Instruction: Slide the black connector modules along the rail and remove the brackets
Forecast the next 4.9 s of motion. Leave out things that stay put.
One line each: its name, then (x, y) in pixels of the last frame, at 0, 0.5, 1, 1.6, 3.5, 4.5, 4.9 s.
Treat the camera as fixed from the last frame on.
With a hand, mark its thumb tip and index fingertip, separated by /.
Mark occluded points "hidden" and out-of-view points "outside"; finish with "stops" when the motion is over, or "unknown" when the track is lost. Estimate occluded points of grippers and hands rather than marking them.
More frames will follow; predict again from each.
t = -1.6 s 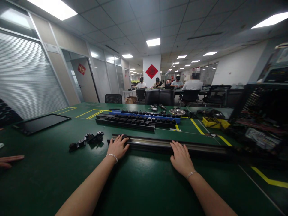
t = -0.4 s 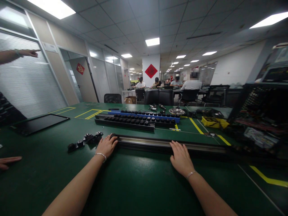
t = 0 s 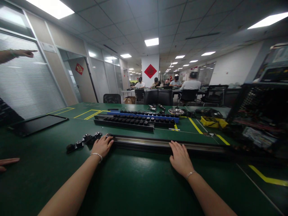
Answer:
black connector module: (109, 136) (104, 136) (99, 138) (101, 141) stops
black connector module: hidden hidden hidden hidden (215, 148) (204, 147) (199, 146)
left hand: (113, 141)/(113, 138) (108, 141)/(108, 138) (102, 145)/(102, 142) (113, 136)/(117, 132) (137, 153)/(138, 141) unknown
right hand: (174, 155)/(169, 143) (174, 155)/(170, 143) (174, 155)/(169, 144) (173, 152)/(169, 144) (213, 149)/(218, 146) (212, 151)/(209, 146) (208, 151)/(204, 145)

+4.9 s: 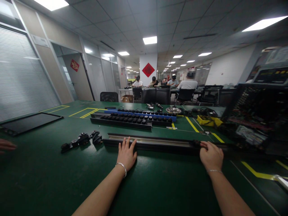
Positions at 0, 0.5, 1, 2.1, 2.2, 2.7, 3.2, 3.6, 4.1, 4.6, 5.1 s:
black connector module: (196, 144) (190, 143) (183, 143) (172, 142) (171, 142) (167, 141) (164, 141) (163, 140) (158, 140) (150, 139) (144, 138)
right hand: (203, 149)/(200, 143) (197, 148)/(194, 142) (193, 148)/(188, 143) (184, 150)/(176, 142) (183, 150)/(175, 142) (179, 152)/(171, 142) (177, 153)/(168, 141) (176, 153)/(168, 140) (174, 149)/(171, 145) stops

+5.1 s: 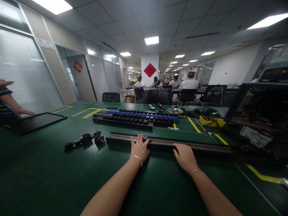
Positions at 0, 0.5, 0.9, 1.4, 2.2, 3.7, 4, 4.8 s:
black connector module: (145, 139) (139, 138) (135, 137) (130, 137) (122, 136) (105, 135) (100, 136) (102, 135)
left hand: (148, 149)/(149, 139) (143, 148)/(144, 138) (139, 147)/(140, 138) (133, 146)/(134, 137) (126, 144)/(127, 137) (110, 139)/(111, 135) (105, 139)/(104, 136) (102, 141)/(104, 139)

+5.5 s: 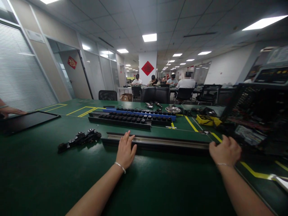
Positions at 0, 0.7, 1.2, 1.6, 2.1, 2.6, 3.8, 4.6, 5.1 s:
black connector module: hidden (234, 147) (230, 145) (226, 145) (216, 144) (205, 143) (178, 140) (169, 139) (164, 139)
left hand: (134, 145)/(134, 136) (134, 154)/(134, 141) unknown
right hand: (214, 141)/(223, 135) (229, 144)/(238, 143) (226, 144)/(228, 143) (221, 143)/(225, 143) (212, 143)/(217, 142) (199, 142)/(203, 141) (174, 139)/(177, 138) (166, 138)/(169, 137) (162, 138)/(163, 136)

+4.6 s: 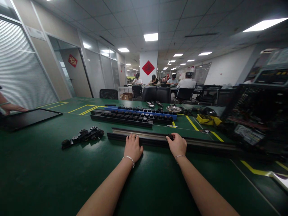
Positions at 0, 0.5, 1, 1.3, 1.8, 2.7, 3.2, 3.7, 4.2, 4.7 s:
black connector module: (171, 137) (166, 138) (160, 136) (158, 136) (153, 135) (139, 134) (132, 132) (125, 131) (119, 131) (115, 131)
left hand: (142, 146)/(138, 136) (160, 152)/(164, 140) (164, 149)/(164, 137) (162, 149)/(162, 137) (157, 148)/(157, 136) (142, 143)/(143, 134) (135, 141)/(136, 133) (127, 140)/(128, 132) (121, 139)/(122, 131) (117, 138)/(117, 131)
right hand: (168, 137)/(171, 135) (164, 136)/(165, 134) (165, 137)/(163, 136) (167, 142)/(164, 140) stops

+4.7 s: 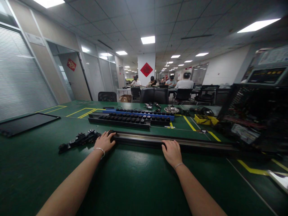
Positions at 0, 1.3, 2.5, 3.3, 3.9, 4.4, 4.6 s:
black connector module: (112, 133) (97, 138) (101, 150) stops
black connector module: hidden hidden hidden (239, 146) (231, 145) (218, 143) (215, 143)
left hand: (114, 141)/(115, 133) (97, 140)/(97, 134) (135, 146)/(137, 137) (135, 152)/(135, 140) (135, 153)/(136, 140) (139, 149)/(137, 138) (140, 149)/(136, 137)
right hand: (163, 145)/(161, 142) (164, 145)/(161, 142) (225, 141)/(237, 138) (234, 145)/(242, 143) (226, 143)/(233, 142) (213, 141)/(221, 142) (210, 141)/(217, 142)

